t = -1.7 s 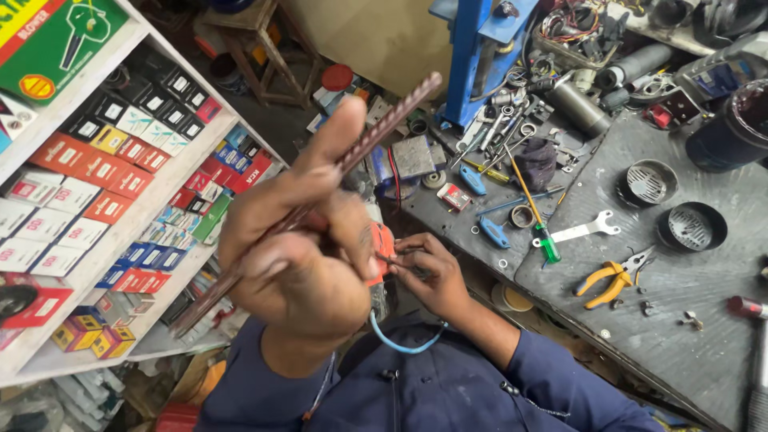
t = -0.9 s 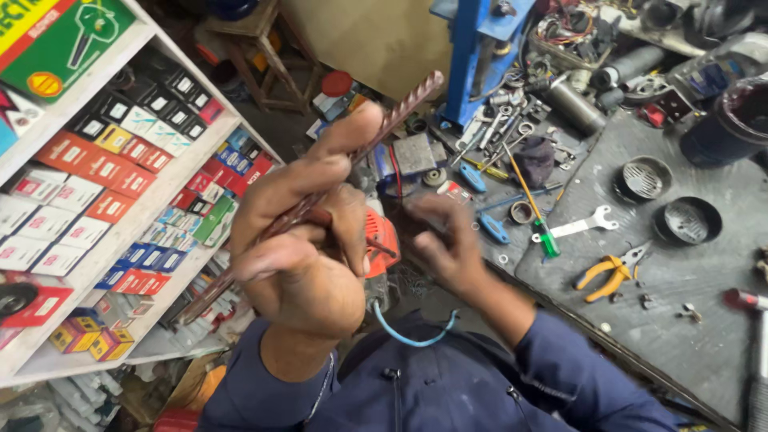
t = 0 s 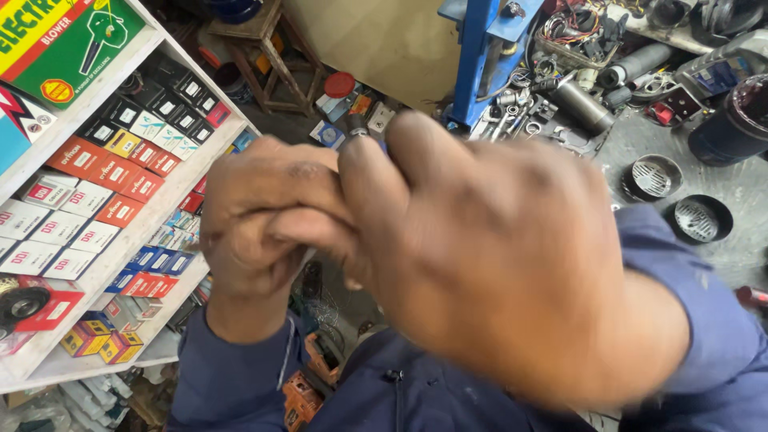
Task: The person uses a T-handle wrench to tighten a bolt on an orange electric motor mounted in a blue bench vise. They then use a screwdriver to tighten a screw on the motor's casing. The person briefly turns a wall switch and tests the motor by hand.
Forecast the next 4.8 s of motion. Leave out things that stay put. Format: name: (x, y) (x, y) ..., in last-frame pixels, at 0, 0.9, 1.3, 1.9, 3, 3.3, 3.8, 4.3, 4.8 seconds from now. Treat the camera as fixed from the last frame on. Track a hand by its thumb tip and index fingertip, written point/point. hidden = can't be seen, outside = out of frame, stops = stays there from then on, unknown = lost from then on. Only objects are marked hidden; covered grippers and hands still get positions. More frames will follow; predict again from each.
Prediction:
dark red T-handle wrench: hidden (372, 221) (374, 240) (390, 111) (353, 111) (353, 121) (341, 127) (350, 125) (345, 116)
left hand: (316, 218)/(364, 221) (387, 247)/(406, 204) (397, 257)/(396, 213) (417, 219)/(406, 206) (406, 195)/(388, 184) (397, 200)/(381, 202) (403, 204)/(382, 197) (389, 196)/(383, 192) (289, 146)/(336, 111)
right hand: (285, 212)/(374, 175) (378, 247)/(365, 238) (378, 242)/(364, 235) (409, 145)/(358, 137) (371, 160)/(376, 142) (360, 189)/(359, 135) (362, 178)/(378, 149) (374, 162)/(370, 149) (355, 183)/(382, 158)

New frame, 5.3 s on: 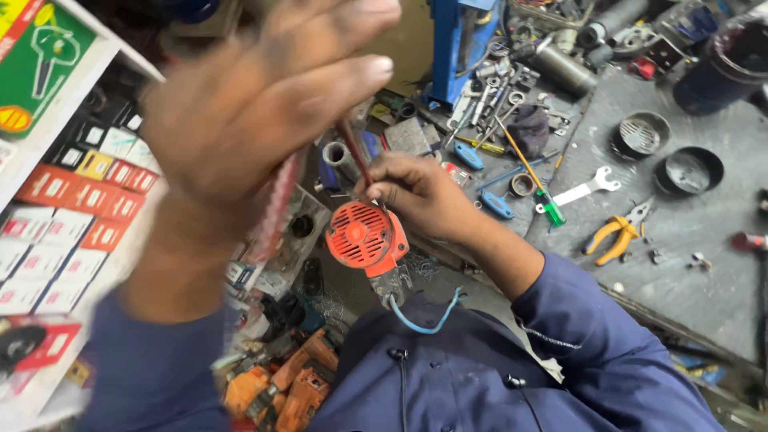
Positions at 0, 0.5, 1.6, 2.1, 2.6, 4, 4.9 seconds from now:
dark red T-handle wrench: (342, 126) (312, 137) hidden (303, 141) hidden (395, 95) (382, 122)
left hand: (338, 105)/(361, 65) (346, 90)/(359, 84) unknown
right hand: (367, 193)/(362, 192) (341, 255)/(359, 196) (317, 270)/(372, 228) (322, 270)/(375, 226) (310, 272)/(369, 227) unknown

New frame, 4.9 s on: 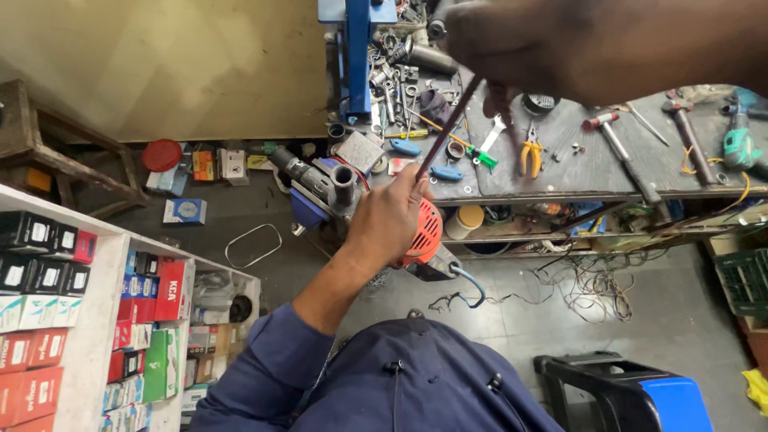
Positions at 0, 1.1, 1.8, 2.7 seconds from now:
dark red T-handle wrench: (468, 94) (446, 108) (441, 102) (441, 118)
right hand: (453, 51)/(490, 65) (498, 71)/(481, 45) (444, 72)/(508, 76) (425, 128)/(473, 90)

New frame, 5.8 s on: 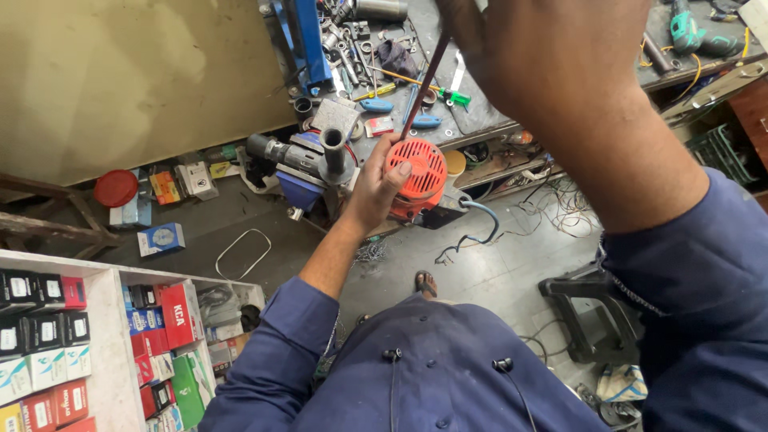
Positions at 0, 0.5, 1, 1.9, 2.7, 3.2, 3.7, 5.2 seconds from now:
dark red T-handle wrench: hidden (448, 61) outside (492, 25) (551, 2) outside outside (595, 43)
left hand: (407, 165)/(411, 144) (406, 164)/(414, 145) (408, 160)/(413, 138) (417, 138)/(419, 119) (399, 136)/(406, 117) (386, 155)/(396, 138) (392, 153)/(406, 138) (389, 159)/(402, 147)

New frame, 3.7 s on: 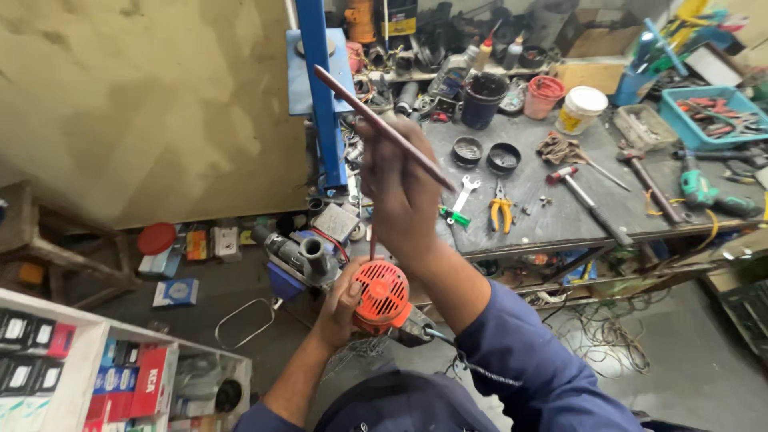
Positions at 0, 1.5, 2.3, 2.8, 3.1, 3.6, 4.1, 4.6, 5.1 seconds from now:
dark red T-handle wrench: (382, 162) (576, 206) (651, 188) (627, 175) (636, 199) stops
left hand: (355, 283)/(381, 265) (350, 289)/(376, 272) (331, 274)/(344, 270) (370, 326)/(341, 309) (398, 289)/(352, 277) (371, 256)/(361, 273) (395, 274)/(392, 265) (412, 295)/(386, 279) (461, 332)/(452, 326)
right hand: (384, 139)/(364, 131) (575, 199)/(563, 214) (643, 185)/(643, 172) (620, 159)/(622, 151) (559, 201)/(560, 194) (533, 219)/(537, 213) (565, 202)/(564, 200) (547, 204)/(556, 195) (555, 200)/(554, 198)

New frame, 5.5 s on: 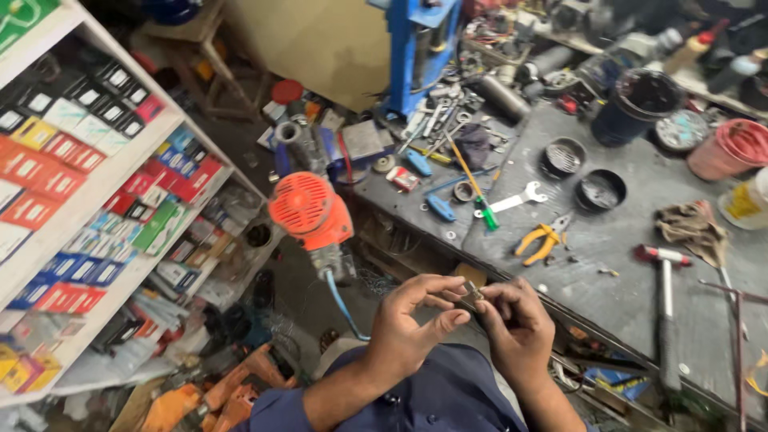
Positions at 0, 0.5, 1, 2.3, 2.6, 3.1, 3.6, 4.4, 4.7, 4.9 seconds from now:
small carbon brush with spring: (473, 292) (413, 308) (322, 254) (317, 243) (325, 241) (323, 235) (322, 233) (323, 232) hidden hidden
left hand: (466, 317)/(459, 280) (377, 306)/(374, 292) (261, 241)/(263, 226) (249, 230)/(247, 211) (265, 228)/(257, 218) (266, 233)/(262, 213) (265, 222)/(260, 210) (269, 221)/(258, 211) (275, 227)/(271, 224) (275, 231)/(271, 226)
right hand: (479, 302)/(487, 294) (389, 309)/(398, 298) (322, 282)/(337, 259) (339, 270)/(358, 258) (337, 270)/(356, 256) (333, 269)/(348, 253) (332, 267)/(348, 252) (331, 274)/(351, 254) (388, 292)/(390, 278) (405, 314)/(406, 296)

